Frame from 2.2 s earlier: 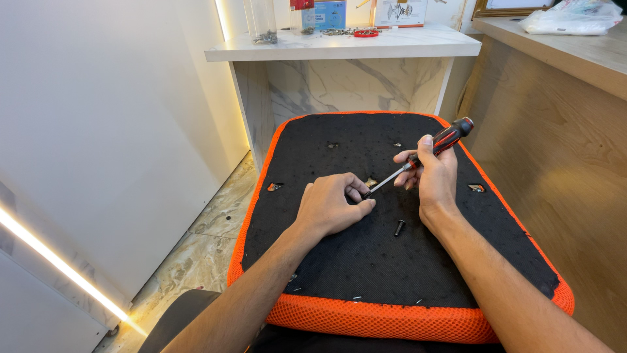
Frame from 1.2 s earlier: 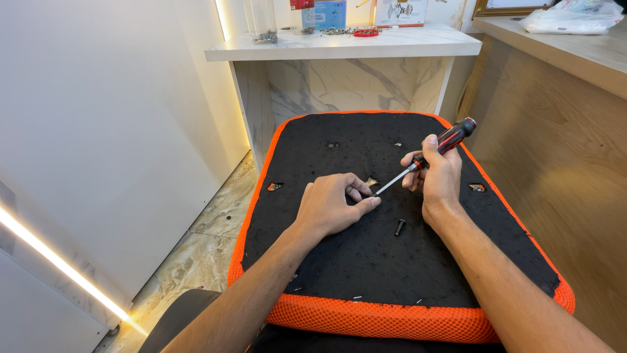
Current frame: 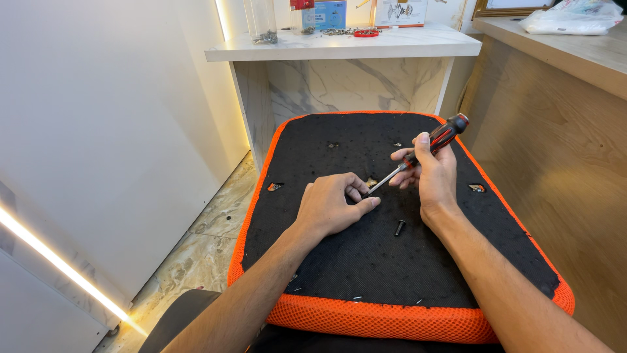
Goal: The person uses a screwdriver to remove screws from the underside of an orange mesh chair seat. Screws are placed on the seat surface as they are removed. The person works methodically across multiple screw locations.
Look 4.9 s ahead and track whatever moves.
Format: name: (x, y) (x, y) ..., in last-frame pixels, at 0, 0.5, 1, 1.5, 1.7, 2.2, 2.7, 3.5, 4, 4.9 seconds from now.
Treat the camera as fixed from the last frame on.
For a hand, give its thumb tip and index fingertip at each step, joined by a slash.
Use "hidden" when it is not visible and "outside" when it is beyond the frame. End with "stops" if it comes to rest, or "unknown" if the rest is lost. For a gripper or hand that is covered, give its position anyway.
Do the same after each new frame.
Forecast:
right hand: (425, 132)/(416, 142) (425, 133)/(416, 143) (427, 133)/(418, 144) (429, 135)/(422, 145) (432, 134)/(424, 144) (433, 135)/(428, 148) (433, 135)/(428, 148) (436, 134)/(430, 150) (430, 135)/(424, 150) (406, 146)/(411, 146)

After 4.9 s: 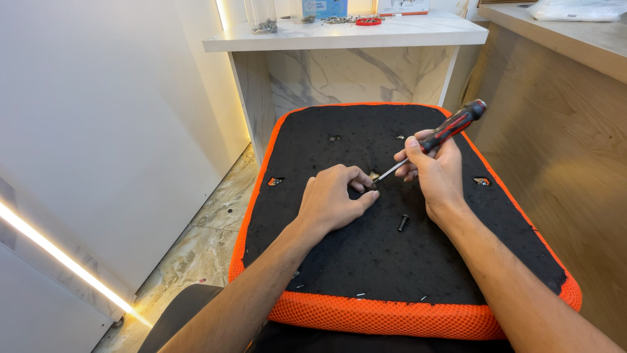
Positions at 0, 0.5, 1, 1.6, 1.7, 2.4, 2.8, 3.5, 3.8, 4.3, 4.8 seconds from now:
red and black screwdriver: (435, 138) (461, 150) (468, 148) (496, 147) (516, 160) (521, 170) (512, 171) (568, 180) (558, 177) (556, 181) (536, 173)
orange mesh chair seat: (390, 210) (390, 210) (390, 210) (387, 206) (386, 205) (383, 201) (377, 202) (379, 202) (377, 202) (370, 199) (371, 201)
left hand: (373, 197)/(367, 189) (358, 178)/(355, 172) (356, 184)/(357, 176) (382, 290)/(359, 201) (391, 314)/(358, 208) (371, 306)/(357, 210) (384, 297)/(378, 210) (488, 331)/(473, 247) (489, 330)/(475, 246) (483, 321)/(479, 246) (488, 316)/(482, 247)
right hand: (412, 139)/(417, 139) (449, 134)/(450, 141) (492, 135)/(460, 141) (517, 134)/(480, 138) (547, 143)/(500, 148) (537, 151)/(506, 164) (524, 149)/(495, 164) (593, 160)/(562, 166) (559, 160)/(532, 173) (554, 167)/(534, 175) (522, 173)/(507, 188)

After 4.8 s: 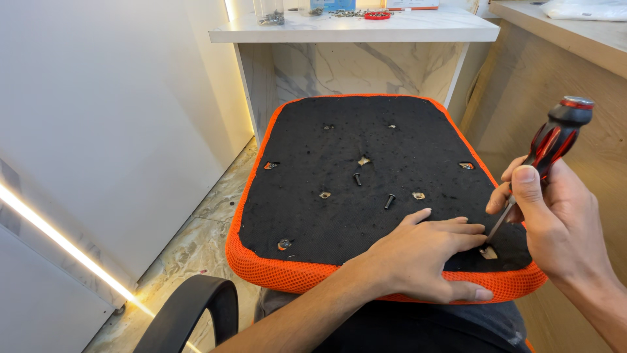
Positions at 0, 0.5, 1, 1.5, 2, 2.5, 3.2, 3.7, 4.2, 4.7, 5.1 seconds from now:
red and black screwdriver: (537, 167) (549, 168) (548, 171) (556, 172) (557, 174) (513, 169) (508, 164) (505, 159) (504, 162) (500, 160) (516, 161)
left hand: (486, 305)/(482, 240) (488, 295)/(483, 239) (476, 312)/(483, 242) (485, 315)/(482, 248) (474, 313)/(474, 237) (471, 309)/(469, 234) (471, 304)/(460, 234) (474, 299)/(464, 229) stops
right hand: (523, 166)/(508, 182) (543, 165)/(517, 165) (606, 151)/(529, 202) (615, 142)/(556, 147) (626, 143)/(551, 155) (549, 135)/(498, 141) (546, 117)/(494, 132) (549, 116)/(488, 137) (544, 120)/(491, 141) (544, 118)/(488, 145) (573, 122)/(502, 136)

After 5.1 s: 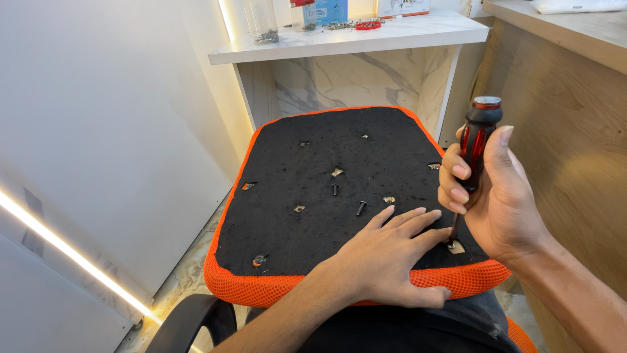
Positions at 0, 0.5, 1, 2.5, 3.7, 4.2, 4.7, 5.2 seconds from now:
red and black screwdriver: (471, 165) (470, 165) (467, 164) (468, 162) (457, 165) (460, 164) (458, 164) (449, 162)
left hand: (443, 303)/(443, 233) (442, 302)/(441, 233) (444, 303)/(443, 234) (432, 254)/(436, 214) (425, 246)/(416, 214) stops
right hand: (517, 125)/(459, 141) (499, 154)/(460, 149) (504, 136)/(445, 152) (503, 137)/(452, 154) (490, 139)/(438, 162) (493, 137)/(442, 158) (490, 140)/(441, 157) (474, 142)/(433, 158)

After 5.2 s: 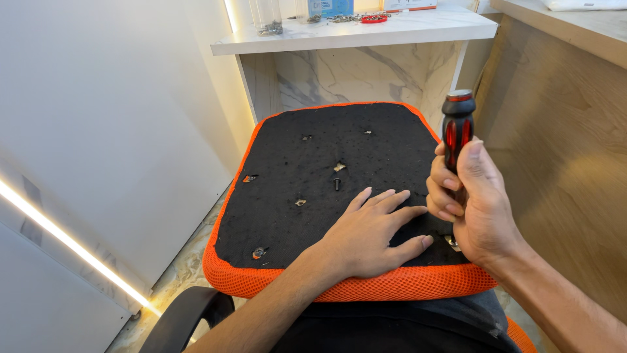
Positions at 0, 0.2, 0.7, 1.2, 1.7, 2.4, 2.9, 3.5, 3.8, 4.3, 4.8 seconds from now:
red and black screwdriver: (457, 159) (464, 159) (472, 158) (462, 161) (443, 162) (446, 162) (450, 164) (424, 164) (435, 165) (434, 162) (435, 159)
left hand: (427, 244)/(417, 211) (426, 246)/(418, 212) (421, 250)/(420, 212) (415, 257)/(418, 218) (419, 259)/(412, 222) (446, 253)/(431, 241) (432, 249)/(433, 235) (434, 248)/(436, 230) (432, 250)/(435, 237) (432, 249)/(435, 236) (427, 248)/(426, 239)
right hand: (483, 139)/(440, 155) (499, 135)/(446, 157) (511, 132)/(457, 156) (498, 135)/(452, 162) (464, 148)/(438, 159) (468, 146)/(429, 155) (478, 141)/(431, 157) (447, 135)/(421, 184) (463, 137)/(416, 164) (454, 143)/(418, 154) (463, 146)/(422, 156)

